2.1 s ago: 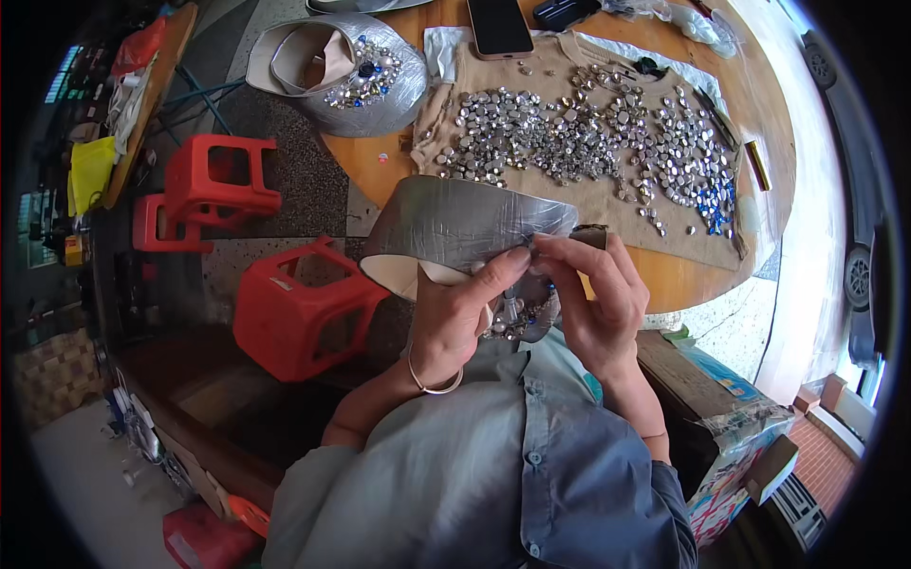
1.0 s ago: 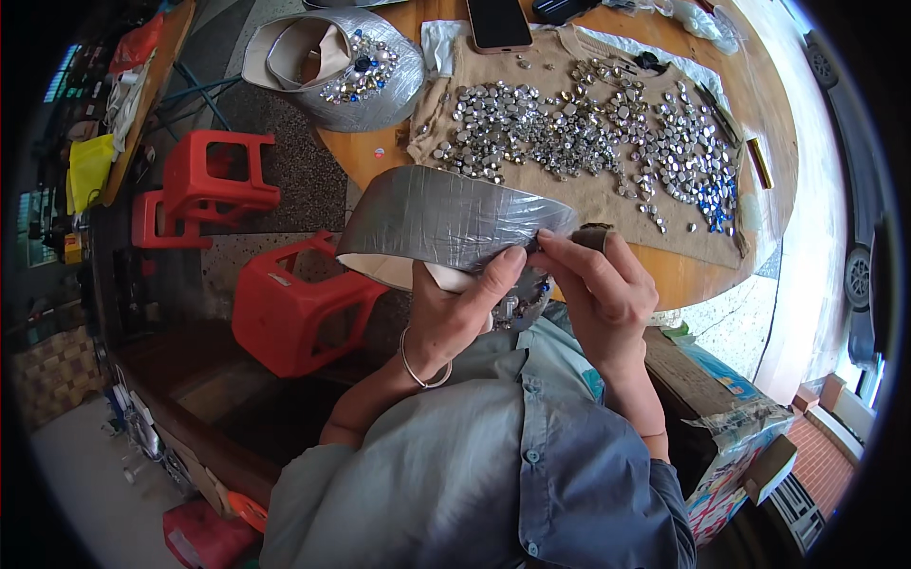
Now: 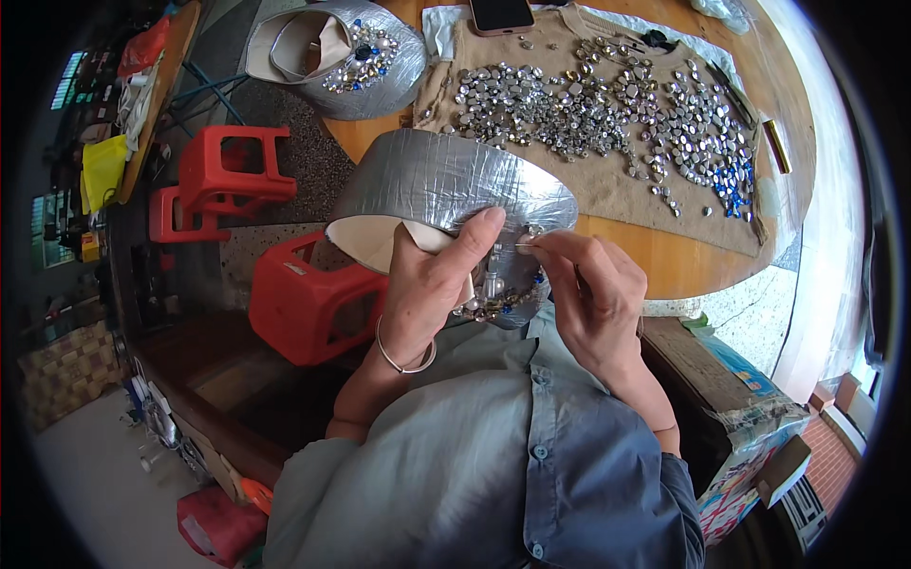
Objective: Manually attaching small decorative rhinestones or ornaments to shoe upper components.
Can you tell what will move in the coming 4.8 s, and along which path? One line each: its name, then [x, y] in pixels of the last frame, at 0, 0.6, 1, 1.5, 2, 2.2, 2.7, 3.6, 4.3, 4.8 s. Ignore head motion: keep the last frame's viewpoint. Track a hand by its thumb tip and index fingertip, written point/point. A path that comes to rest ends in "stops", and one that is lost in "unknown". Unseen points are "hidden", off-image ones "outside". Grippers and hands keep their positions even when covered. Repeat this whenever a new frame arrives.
silver visor-shaped piece with pearls and rhinestones: [463, 206] [472, 208] [471, 207] [463, 208] [451, 302] [438, 273] [383, 289] [296, 186] [502, 218] [518, 226]
sewing needle with thread: [530, 246] [525, 242] [531, 241] [529, 238] [562, 227] [542, 247] [559, 266] hidden hidden hidden
left hand: [495, 210]/[499, 201] [499, 216]/[500, 202] [502, 216]/[500, 198] [500, 219]/[492, 195] [536, 274]/[553, 245] [521, 280]/[527, 266] [531, 310]/[529, 282] [289, 167]/[308, 157] [511, 242]/[534, 211] [511, 234]/[535, 239]
right hand: [553, 260]/[551, 244] [551, 267]/[548, 254] [549, 268]/[550, 251] [546, 271]/[545, 245] [568, 262]/[591, 223] [628, 238]/[629, 204] [571, 257]/[572, 251] unknown

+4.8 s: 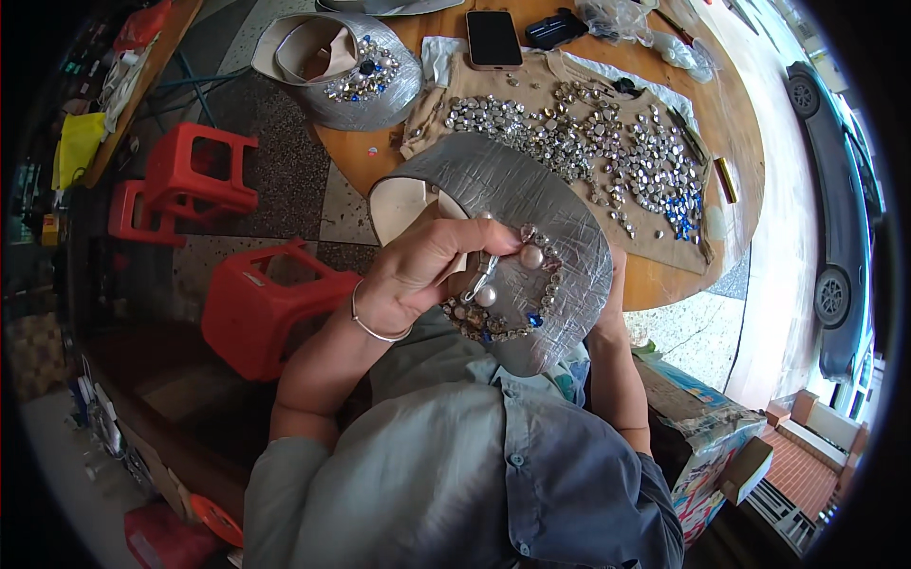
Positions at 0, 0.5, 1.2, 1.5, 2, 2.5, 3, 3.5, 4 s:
silver visor-shaped piece with pearls and rhinestones: [505, 230] [507, 231] [510, 234] [509, 234] [511, 233] [509, 237] [482, 241] [213, 255] [453, 225]
left hand: [499, 237]/[519, 243] [505, 232]/[524, 244] [530, 238]/[544, 232] [534, 237]/[547, 230] [529, 240]/[541, 243] [521, 253]/[536, 229] [516, 256]/[522, 239] [208, 232]/[214, 225] [465, 205]/[467, 190]
right hand: [549, 269]/[538, 237] [534, 276]/[543, 219] [552, 261]/[551, 224] [558, 259]/[554, 241] [556, 268]/[551, 242] [556, 255]/[566, 217] [700, 231]/[690, 222] [841, 370]/[838, 368] [538, 259]/[529, 235]

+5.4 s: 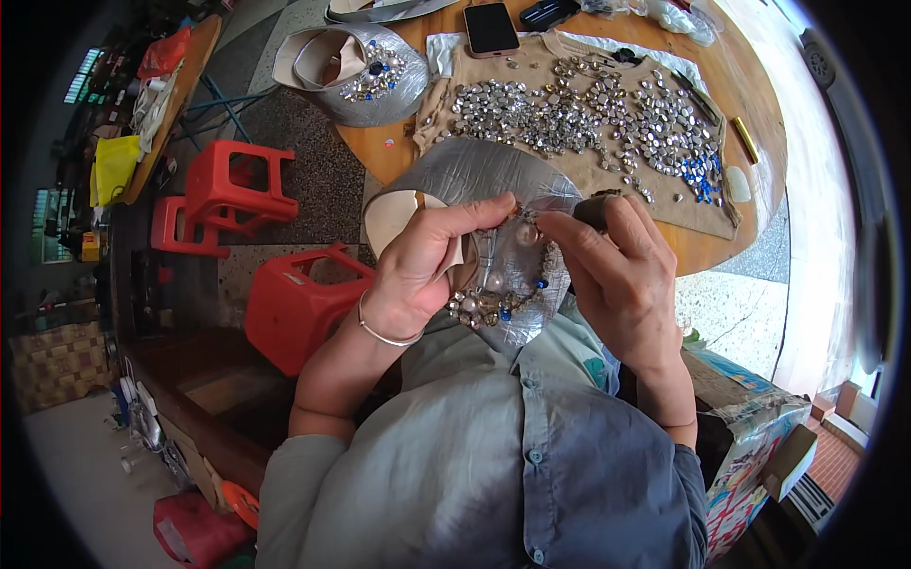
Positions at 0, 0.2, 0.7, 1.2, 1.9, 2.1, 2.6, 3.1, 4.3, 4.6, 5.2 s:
silver visor-shaped piece with pearls and rhinestones: [481, 228] [497, 251] [488, 268] [494, 279] [502, 296] [483, 261] [481, 259] [486, 242] [257, 221] [256, 219] [388, 200]
sewing needle with thread: [530, 216] [540, 227] [543, 270] [535, 270] [536, 271] [548, 263] [558, 269] [571, 263] hidden hidden [447, 208]
left hand: [498, 197]/[521, 199] [504, 211]/[522, 206] [512, 246]/[530, 239] unknown
right hand: [573, 240]/[554, 216] [582, 258]/[564, 231] [586, 303]/[566, 284] [574, 303]/[559, 278] [570, 302]/[564, 281] [582, 288]/[576, 273] [587, 283]/[581, 274] [591, 288]/[591, 268] [794, 285]/[789, 275] [825, 301]/[822, 297] [474, 230]/[462, 214]

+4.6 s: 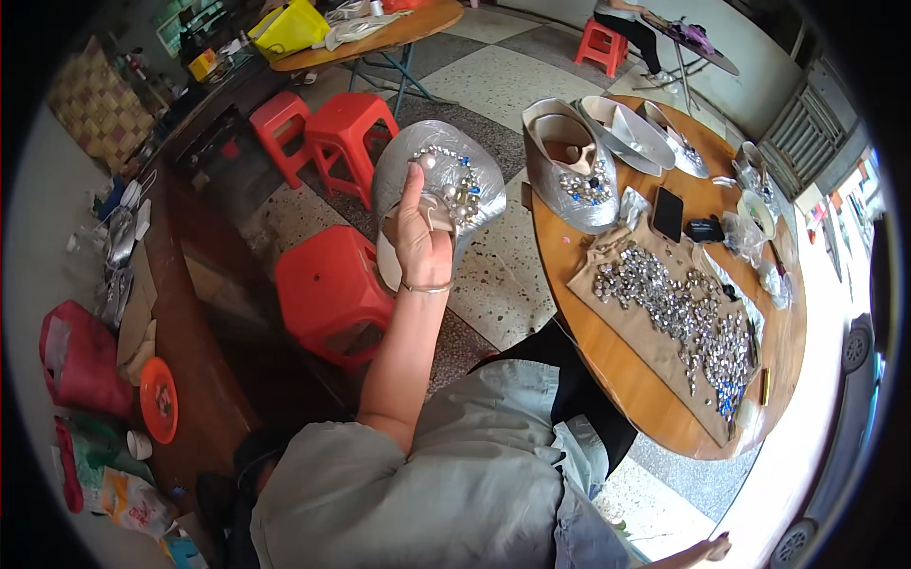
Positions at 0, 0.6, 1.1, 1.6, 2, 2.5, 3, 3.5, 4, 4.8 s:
silver visor-shaped piece with pearls and rhinestones: [438, 185] [604, 278] [606, 283] [604, 295] [627, 338] [583, 297] [544, 264] [631, 356] [625, 362] [623, 376]
left hand: [415, 166]/[422, 159] [628, 307]/[622, 268] [636, 312]/[629, 280] [624, 317]/[626, 282] [637, 333]/[640, 314] [587, 256]/[589, 261] [532, 213]/[545, 220] [638, 380]/[648, 354] [637, 373]/[644, 351] [624, 369]/[626, 367]
right hand: [747, 519]/[744, 517] [634, 335]/[640, 321] [635, 336]/[642, 325] [673, 340]/[700, 310] [659, 350]/[645, 331] [760, 479]/[760, 477] [760, 505]/[764, 499] [610, 386]/[621, 359] [615, 396]/[628, 365] [617, 392]/[608, 365]

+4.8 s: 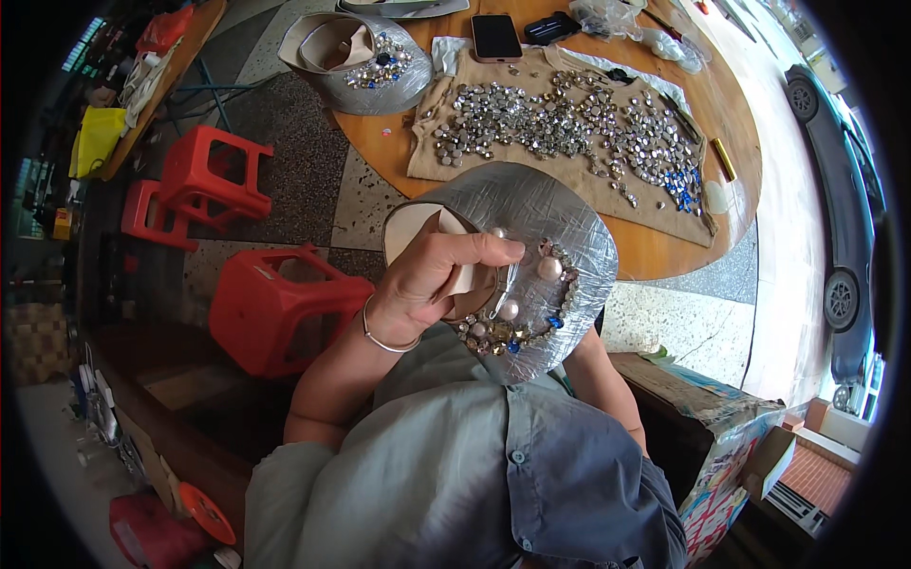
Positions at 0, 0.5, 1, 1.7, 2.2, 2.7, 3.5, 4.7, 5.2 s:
silver visor-shaped piece with pearls and rhinestones: [512, 253] [512, 250] [452, 222] [305, 235] [400, 235] [400, 225] [407, 229] [397, 220] [394, 226]
sewing needle with thread: hidden hidden [502, 242] hidden hidden hidden [445, 209] [468, 212] [473, 220]
left hand: [507, 245]/[512, 241] [523, 253]/[528, 224] [495, 246]/[493, 227] [289, 227]/[284, 218] [401, 234]/[399, 211] [409, 213]/[408, 198] [447, 219]/[448, 202] [457, 219]/[452, 202] [462, 228]/[459, 208]
right hand: [537, 266]/[515, 239] [544, 258]/[512, 236] [524, 247]/[526, 231] [752, 270]/[755, 257] [519, 167]/[515, 157] [505, 156]/[498, 147] [478, 216]/[461, 200] [488, 237]/[481, 214] [495, 242]/[485, 221]

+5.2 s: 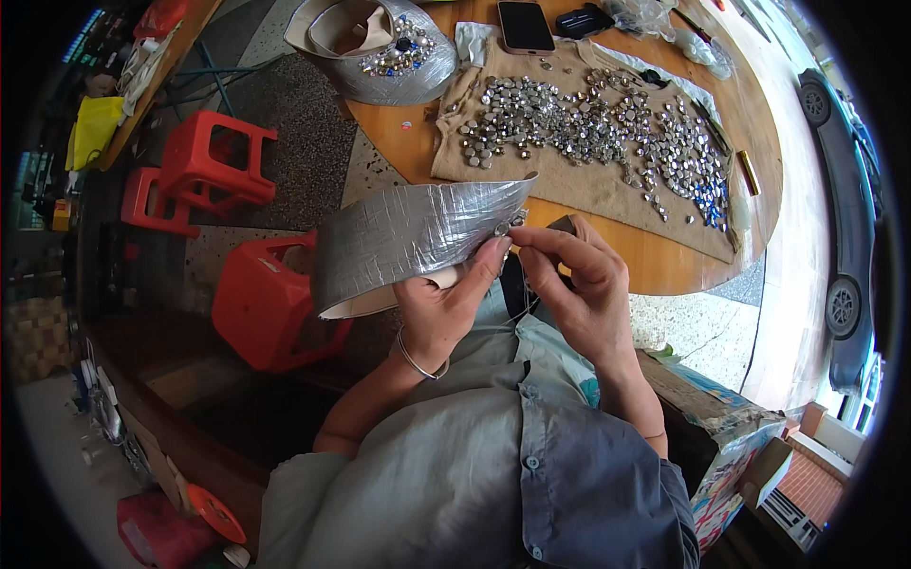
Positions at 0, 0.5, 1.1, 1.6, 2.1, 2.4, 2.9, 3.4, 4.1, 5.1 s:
silver visor-shaped piece with pearls and rhinestones: [420, 238] [441, 230] [467, 232] [475, 231] [474, 223] [476, 228] [465, 230] [419, 258] [382, 248] [367, 235]
sewing needle with thread: [507, 233] [515, 239] [524, 233] [543, 254] [533, 248] [521, 246] [519, 244] hidden hidden hidden
small silver rhinestone: [503, 233] [509, 236] [528, 244] [518, 229] [520, 231] [522, 239] [521, 239] hidden hidden hidden
left hand: [496, 242]/[493, 220] [504, 241]/[496, 219] [498, 230]/[487, 202] [507, 239]/[499, 205] [504, 240]/[494, 211] [507, 250]/[495, 217] [507, 250]/[492, 223] [494, 269]/[506, 262] [484, 321]/[487, 299] [379, 242]/[399, 189]
right hand: [530, 258]/[520, 235] [531, 257]/[528, 245] [538, 251]/[537, 225] [568, 261]/[554, 248] [542, 259]/[534, 261] [535, 259]/[525, 264] [533, 255]/[522, 261] [547, 262]/[542, 226] [541, 325]/[530, 313] [824, 254]/[830, 247]

